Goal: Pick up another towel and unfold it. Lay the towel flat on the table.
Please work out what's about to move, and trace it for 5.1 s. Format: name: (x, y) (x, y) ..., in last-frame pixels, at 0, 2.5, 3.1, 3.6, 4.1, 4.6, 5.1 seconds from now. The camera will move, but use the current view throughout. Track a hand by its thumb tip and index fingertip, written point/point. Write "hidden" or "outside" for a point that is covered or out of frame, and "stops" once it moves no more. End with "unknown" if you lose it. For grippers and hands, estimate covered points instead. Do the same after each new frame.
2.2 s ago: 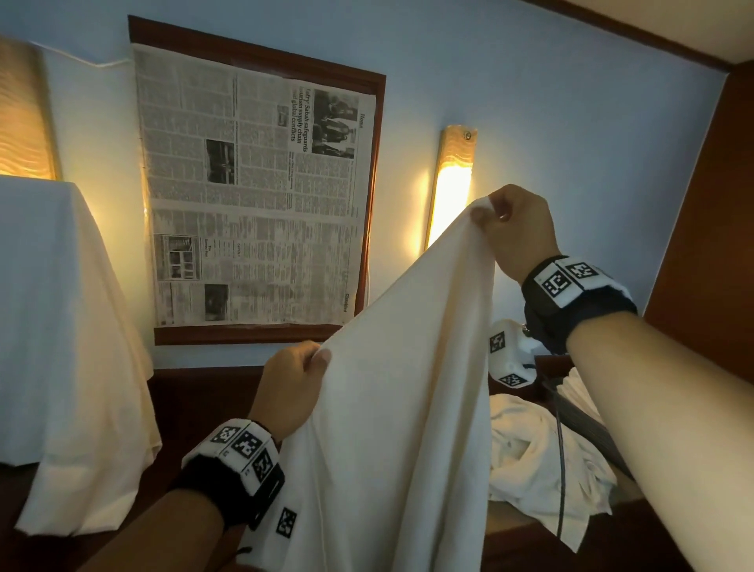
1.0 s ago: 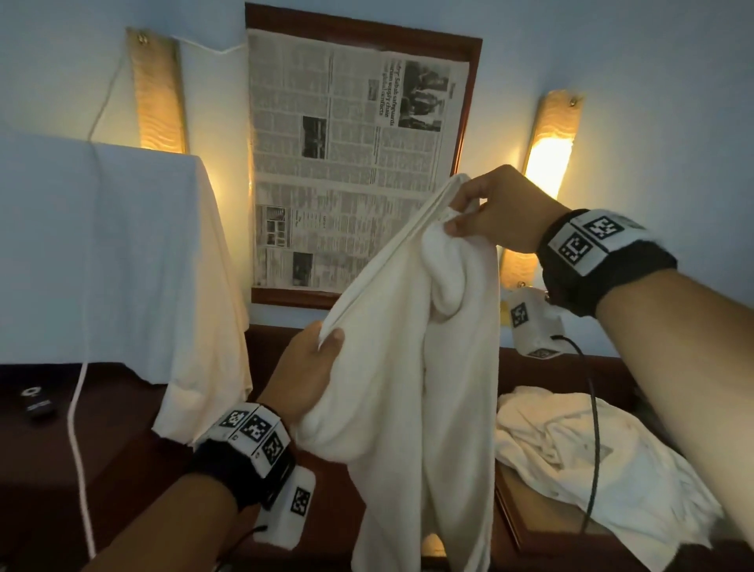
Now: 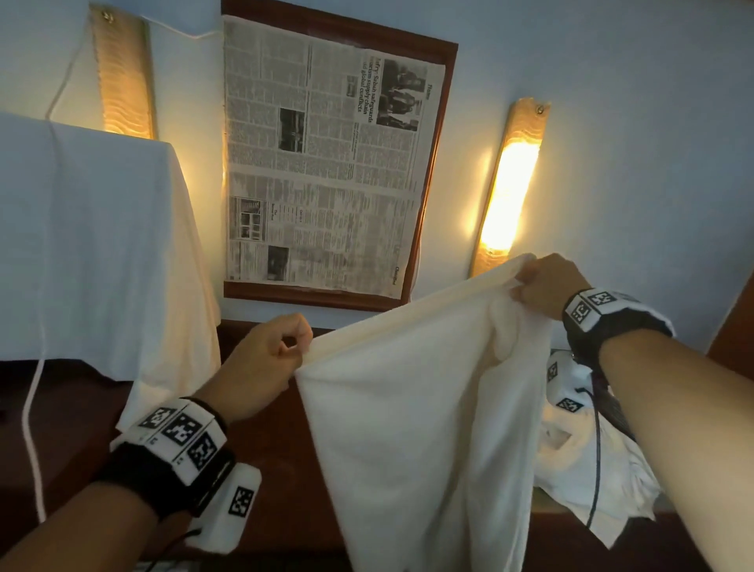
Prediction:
white hotel towel with gold lettering: (430, 413) hidden (317, 431) (323, 463) (321, 456) (320, 458) (315, 457)

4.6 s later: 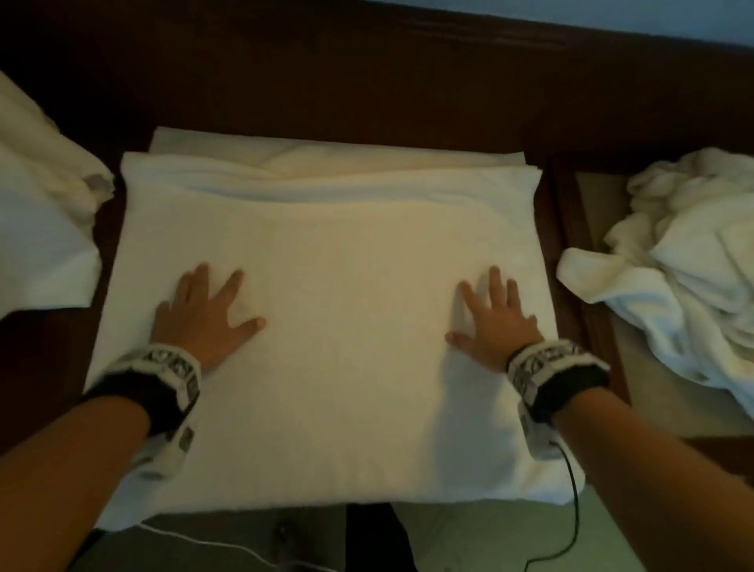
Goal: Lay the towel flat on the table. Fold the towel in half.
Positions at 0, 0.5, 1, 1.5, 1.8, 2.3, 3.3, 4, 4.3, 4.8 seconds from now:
white hotel towel with gold lettering: (336, 330) (327, 328) (332, 294) (319, 324) (320, 331) (323, 350) (340, 294) (320, 328) (319, 342) (308, 336)
left hand: (265, 319)/(237, 271) (252, 320)/(214, 266) (251, 292)/(221, 237) (225, 533)/(211, 431) (138, 550)/(191, 465) (124, 523)/(163, 479) (138, 285)/(145, 300) (213, 440)/(185, 387) (243, 443)/(232, 377) (248, 432)/(225, 374)
right hand: (448, 334)/(464, 282) (442, 351)/(465, 282) (447, 305)/(463, 255) (433, 503)/(459, 418) (503, 520)/(474, 453) (535, 502)/(497, 466) (527, 292)/(509, 297) (400, 411)/(418, 354) (343, 443)/(357, 380) (412, 406)/(425, 353)

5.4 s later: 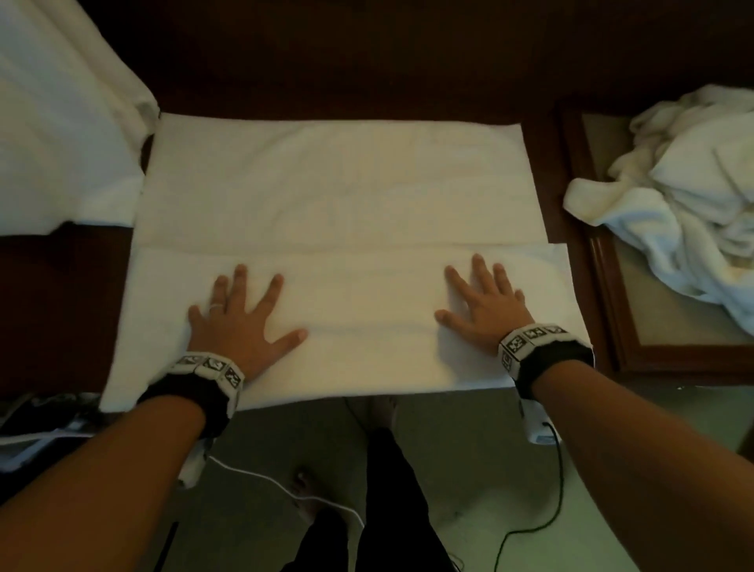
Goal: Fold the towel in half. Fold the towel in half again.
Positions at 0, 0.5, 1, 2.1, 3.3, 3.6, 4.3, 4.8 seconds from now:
white hotel towel with gold lettering: (348, 259) (350, 281) (356, 253) (363, 292) (354, 256) (351, 264) (369, 259) (362, 265)
left hand: (304, 331)/(277, 274) (280, 268)/(264, 237) (267, 172)/(262, 130) (241, 310)/(234, 281) (292, 328)/(312, 299) (318, 351)/(350, 303) (198, 343)/(218, 290) (209, 343)/(190, 296)
right hand: (440, 313)/(451, 267) (462, 246)/(465, 231) (467, 167)/(460, 137) (536, 297)/(540, 275) (515, 323)/(485, 277) (531, 319)/(507, 274) (378, 318)/(357, 282) (339, 344)/(317, 303)

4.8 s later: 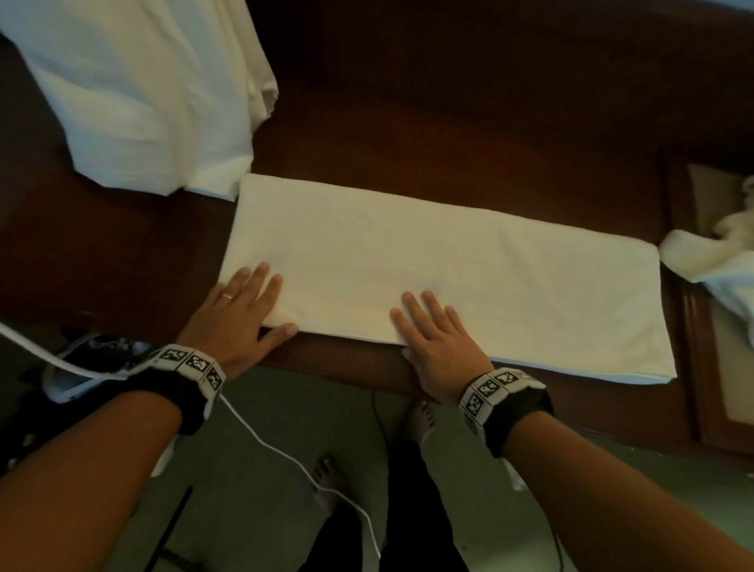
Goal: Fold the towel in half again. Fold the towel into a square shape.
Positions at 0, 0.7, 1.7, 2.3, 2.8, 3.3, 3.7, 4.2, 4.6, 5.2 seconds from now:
white hotel towel with gold lettering: (448, 277) (415, 285) (461, 282) (567, 268) (550, 266) (557, 264) (543, 270) (530, 285) (530, 282) (564, 276)
left hand: (292, 324)/(277, 276) (351, 302)/(317, 262) (517, 326)/(490, 275) (466, 267)/(459, 257) (478, 331)/(485, 309) (478, 300)/(502, 274) (430, 327)/(452, 302) (433, 340)/(442, 325) (473, 288)/(445, 263) (533, 260)/(519, 247)
right hand: (409, 351)/(395, 306) (509, 352)/(519, 327) (668, 282)/(672, 264) (626, 226)/(626, 206) (550, 354)/(543, 317) (596, 348)/(609, 326) (551, 384)/(562, 365) (535, 416)/(541, 398) (556, 341)/(584, 347) (598, 310)/(625, 308)

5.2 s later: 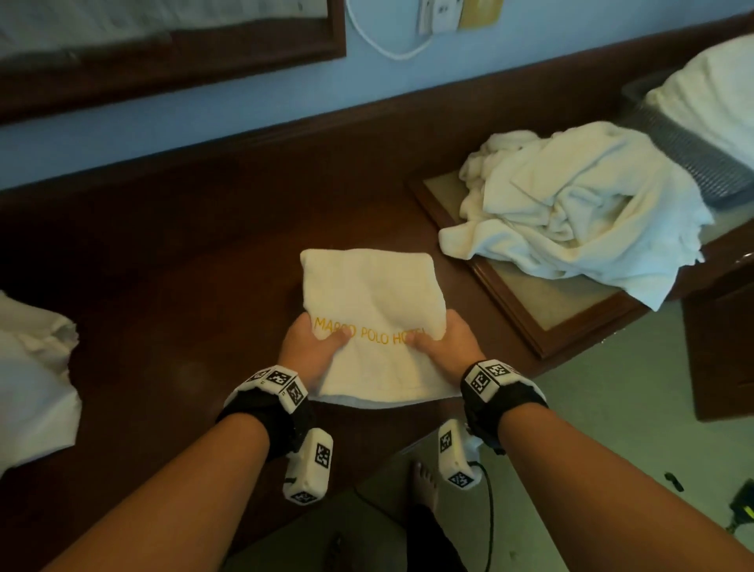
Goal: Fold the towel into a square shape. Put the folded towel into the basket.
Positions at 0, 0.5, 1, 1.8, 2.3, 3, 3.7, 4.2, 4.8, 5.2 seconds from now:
white hotel towel with gold lettering: (375, 324) (574, 216) outside outside outside outside outside outside outside outside
left hand: (347, 329)/(334, 324) (516, 197)/(494, 180) outside outside outside outside outside outside outside/(741, 33) outside
right hand: (408, 333)/(427, 316) (584, 222)/(603, 199) outside outside outside outside outside outside outside outside

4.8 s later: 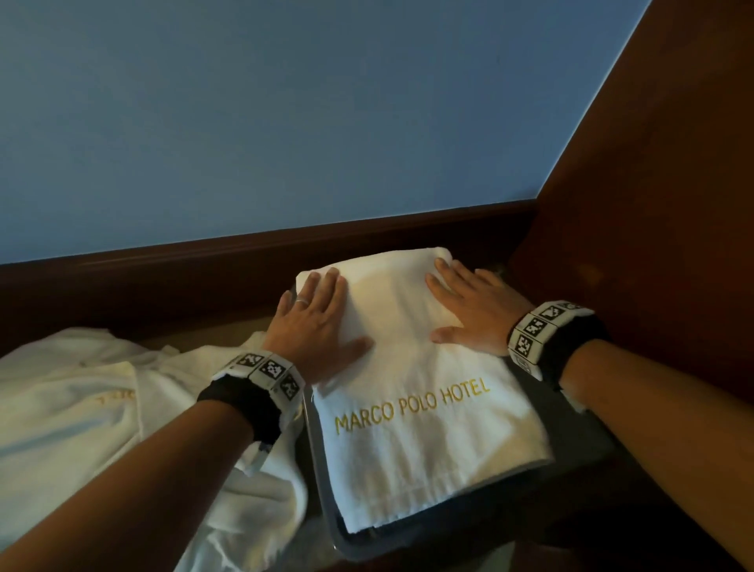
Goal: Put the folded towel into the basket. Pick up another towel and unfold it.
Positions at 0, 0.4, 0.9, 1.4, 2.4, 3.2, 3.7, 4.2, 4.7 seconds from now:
white hotel towel with gold lettering: (412, 377) (409, 397) (389, 395) (354, 397) (354, 397) (354, 397) hidden hidden hidden
white hotel towel with gold lettering: (112, 413) (112, 413) (112, 413) (154, 482) (99, 456) outside hidden hidden hidden
left hand: (370, 338)/(342, 276) (416, 433)/(387, 347) (358, 434)/(353, 370) (83, 391)/(93, 377) outside unknown
right hand: (430, 332)/(430, 275) (443, 419)/(434, 340) (428, 408)/(430, 337) (157, 431)/(193, 411) (94, 434)/(99, 425) unknown

